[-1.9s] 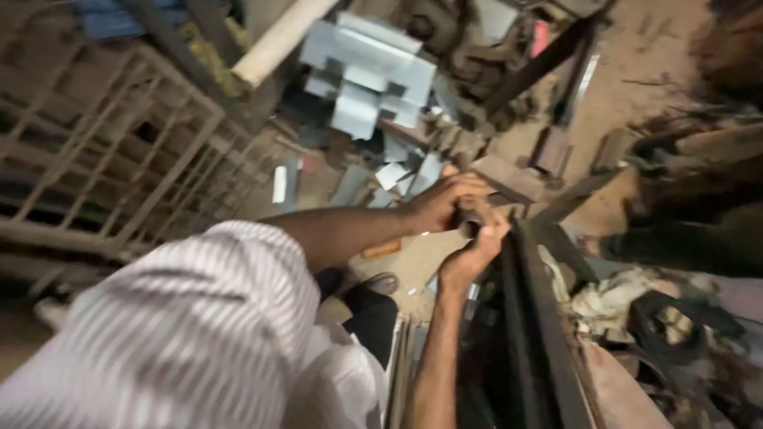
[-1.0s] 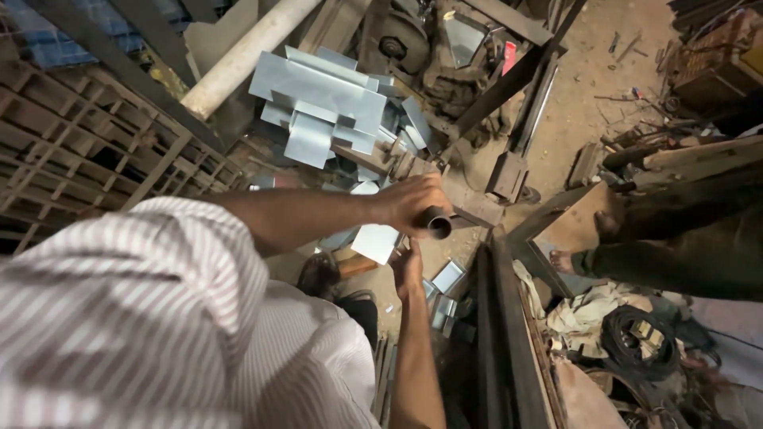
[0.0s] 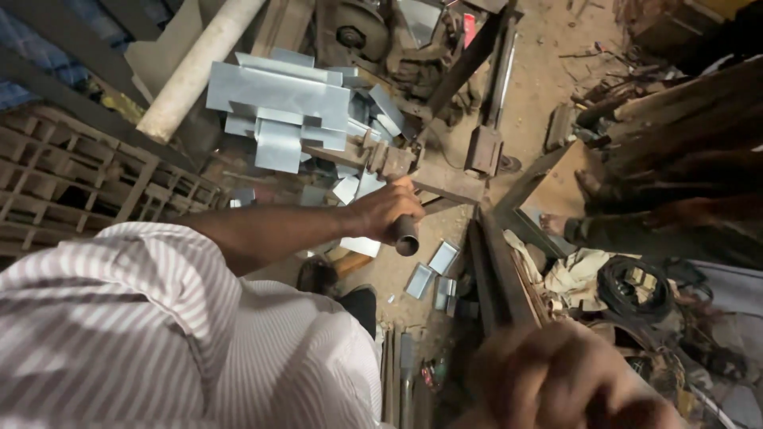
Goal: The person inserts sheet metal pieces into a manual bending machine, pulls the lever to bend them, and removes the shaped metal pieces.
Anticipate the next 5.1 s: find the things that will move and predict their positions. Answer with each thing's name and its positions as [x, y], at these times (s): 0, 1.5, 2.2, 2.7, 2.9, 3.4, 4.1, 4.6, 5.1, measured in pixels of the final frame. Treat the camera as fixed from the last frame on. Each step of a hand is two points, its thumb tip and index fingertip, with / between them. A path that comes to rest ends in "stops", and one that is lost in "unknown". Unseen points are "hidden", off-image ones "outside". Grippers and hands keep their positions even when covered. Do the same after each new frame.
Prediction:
rusty pipe lever of the bending machine: [403, 214] [388, 219] [386, 222] [391, 223] [393, 221] [418, 135] [413, 114] [433, 121] [445, 127]
flanged galvanized sheet metal piece: [365, 220] [365, 220] [365, 220] [365, 220] [365, 220] [363, 226] [342, 211] [367, 188] [326, 238]
left hand: [413, 234]/[405, 227] [400, 244]/[392, 234] [404, 236]/[393, 230] [408, 241]/[396, 235] [410, 237]/[396, 231] [444, 140]/[442, 132] [444, 115]/[433, 117] [456, 130]/[446, 129] [464, 136]/[456, 137]
right hand: outside/[561, 382] [424, 401]/[415, 375] [380, 396]/[383, 370] [407, 357]/[406, 344] [410, 304]/[410, 300] [380, 243]/[387, 222] [348, 233]/[372, 218] [379, 201]/[361, 186] [372, 238]/[353, 227]

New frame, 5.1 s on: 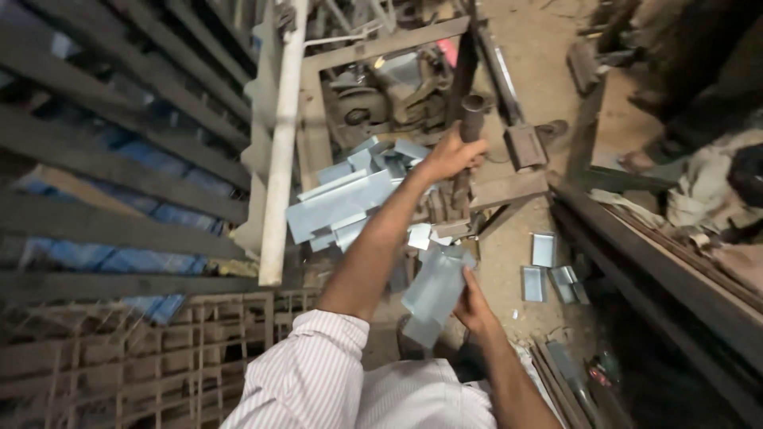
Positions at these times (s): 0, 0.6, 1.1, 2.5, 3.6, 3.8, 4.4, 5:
rusty pipe lever of the bending machine: [466, 149] [476, 141] [456, 120] [455, 124] [451, 119] [453, 119] [453, 113] [451, 112]
flanged galvanized sheet metal piece: [434, 292] [555, 250] [530, 253] [483, 279] [473, 279] [469, 277] [476, 273] [466, 269]
left hand: [486, 146]/[480, 150] [496, 134]/[486, 143] [474, 97]/[473, 112] [470, 92]/[469, 110] [463, 88]/[465, 105] stops
right hand: [468, 267]/[446, 267] [650, 308]/[591, 252] [550, 287]/[536, 279] [506, 318]/[508, 303] [492, 326]/[494, 303] [480, 320]/[477, 308] [488, 318]/[486, 299] [475, 305]/[475, 286]

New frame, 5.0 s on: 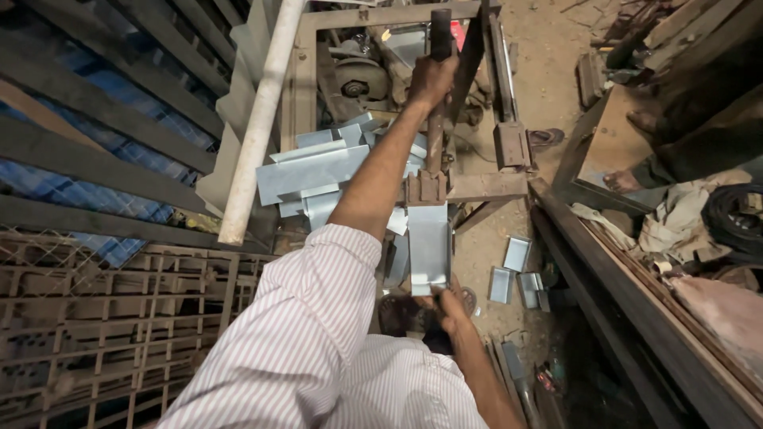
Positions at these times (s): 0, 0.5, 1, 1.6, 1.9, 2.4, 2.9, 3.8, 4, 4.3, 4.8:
rusty pipe lever of the bending machine: [438, 86] [434, 88] [435, 89] [436, 88] [436, 88] [438, 89] [440, 89] [442, 91] [440, 99] [440, 124] [444, 133]
flanged galvanized sheet metal piece: [429, 248] [427, 243] [426, 243] [423, 244] [424, 243] [426, 243] [427, 243] [427, 241] [426, 242] [425, 238] [424, 232]
left hand: [455, 57]/[454, 77] [453, 57]/[451, 78] [452, 59]/[451, 79] [453, 62]/[451, 79] [453, 59]/[452, 79] [454, 60]/[453, 78] [458, 61]/[456, 80] [458, 65]/[456, 84] [460, 76]/[455, 97] [460, 104]/[455, 118] [466, 114]/[458, 123]
right hand: [433, 286]/[437, 267] [432, 275]/[438, 254] [430, 275]/[435, 252] [428, 272]/[428, 256] [430, 272]/[430, 254] [431, 270]/[430, 253] [433, 270]/[433, 253] [433, 269]/[434, 253] [432, 268]/[438, 255] [436, 245]/[426, 246] [481, 195]/[486, 190]

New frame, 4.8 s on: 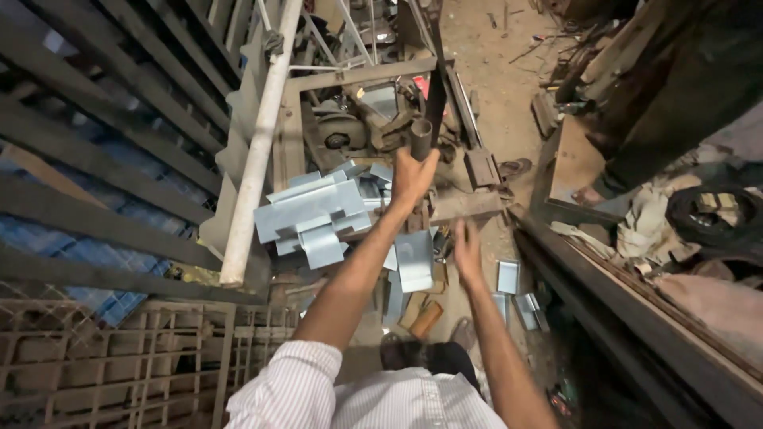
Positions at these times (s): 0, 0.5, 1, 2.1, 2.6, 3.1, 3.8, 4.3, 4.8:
rusty pipe lever of the bending machine: [418, 169] [423, 217] [430, 270] [423, 159] [416, 233] [437, 279] [430, 266] [409, 139] [403, 137]
flanged galvanized sheet metal piece: [415, 260] [415, 260] [415, 260] [421, 279] [507, 276] [504, 275] stops
flanged galvanized sheet metal piece: [309, 207] [309, 207] [309, 207] [309, 207] [309, 207] [302, 210] [356, 172] [468, 265] [423, 283]
left hand: [435, 151]/[430, 159] [439, 195]/[432, 186] [448, 270]/[439, 274] [440, 139]/[431, 147] [440, 252]/[435, 245] [444, 295]/[444, 285] [437, 287]/[438, 277] [422, 122]/[417, 135] [413, 109]/[415, 122]
right hand: [461, 222]/[466, 217] [441, 191]/[422, 190] [459, 297]/[433, 291] [437, 298]/[429, 284] [504, 271]/[505, 243] [331, 197]/[322, 176] [390, 157]/[383, 153] [491, 274]/[490, 244] [440, 286]/[438, 252]

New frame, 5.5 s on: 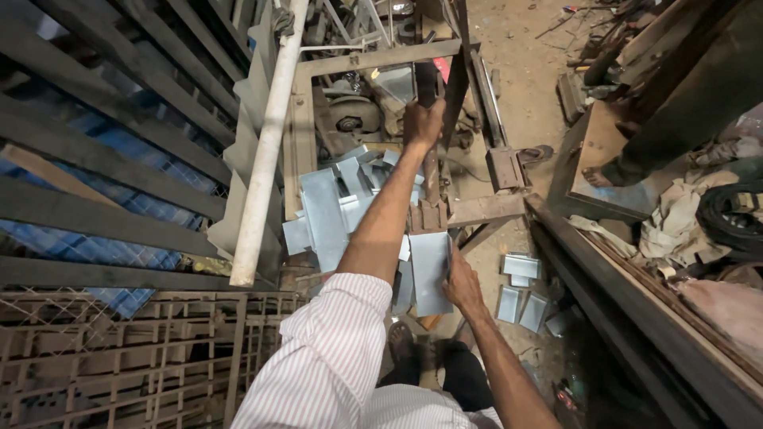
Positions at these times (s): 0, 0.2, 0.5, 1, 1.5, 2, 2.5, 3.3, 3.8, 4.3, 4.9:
rusty pipe lever of the bending machine: [428, 129] [428, 129] [427, 130] [440, 173] [440, 183] [450, 275] [446, 236] [431, 126] stops
flanged galvanized sheet metal piece: [432, 273] [430, 273] [430, 274] [428, 259] [424, 287] [424, 287] [434, 285] [435, 266] [436, 273] [465, 288] [439, 280]
left hand: [440, 99]/[442, 115] [442, 100]/[443, 116] [441, 100]/[441, 115] [462, 156]/[454, 161] [463, 170]/[453, 165] [471, 280]/[461, 273] [469, 238]/[458, 241] [447, 108]/[448, 119] [450, 110]/[449, 121] [450, 114]/[449, 128] [449, 107]/[448, 118]
right hand: [451, 279]/[452, 236] [450, 279]/[451, 235] [452, 278]/[453, 235] [445, 262]/[447, 255] [475, 142]/[434, 157] [485, 297]/[451, 302] [463, 258]/[450, 260] [413, 258]/[417, 254] [410, 272]/[428, 267] [480, 303]/[488, 287] [460, 296]/[461, 269]

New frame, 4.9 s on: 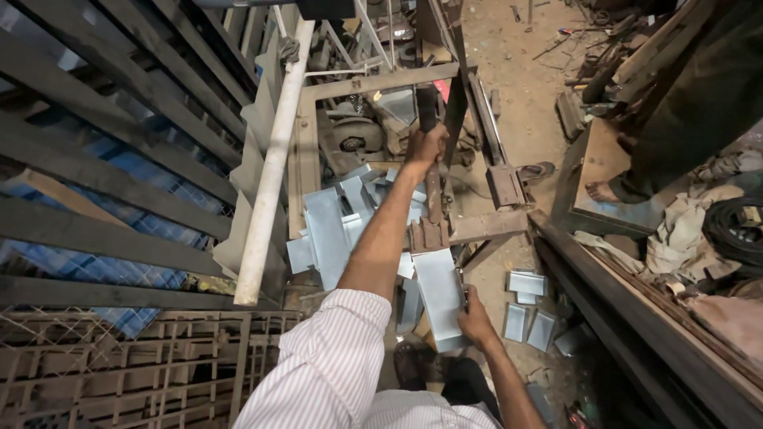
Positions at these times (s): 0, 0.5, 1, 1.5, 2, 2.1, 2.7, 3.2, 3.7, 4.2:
rusty pipe lever of the bending machine: [429, 148] [427, 145] [427, 144] [427, 174] [438, 192] [436, 191] [449, 294] [442, 291] [439, 228] [435, 174]
flanged galvanized sheet metal piece: [441, 298] [437, 294] [431, 288] [428, 286] [419, 298] [419, 298] [419, 298] [419, 298] [431, 283] [475, 328]
left hand: [445, 130]/[444, 140] [442, 129]/[440, 137] [441, 128]/[438, 135] [444, 163]/[441, 168] [454, 182]/[448, 189] [455, 181]/[448, 189] [463, 291]/[450, 271] [466, 291]/[453, 298] [463, 213]/[442, 199] [453, 156]/[449, 166]
right hand: [462, 314]/[463, 286] [455, 300]/[453, 280] [444, 287]/[446, 265] [449, 291]/[446, 278] [464, 194]/[473, 180] [463, 157]/[450, 143] [472, 302]/[454, 321] [493, 289]/[485, 274] [437, 305]/[426, 292] [484, 341]/[481, 324]

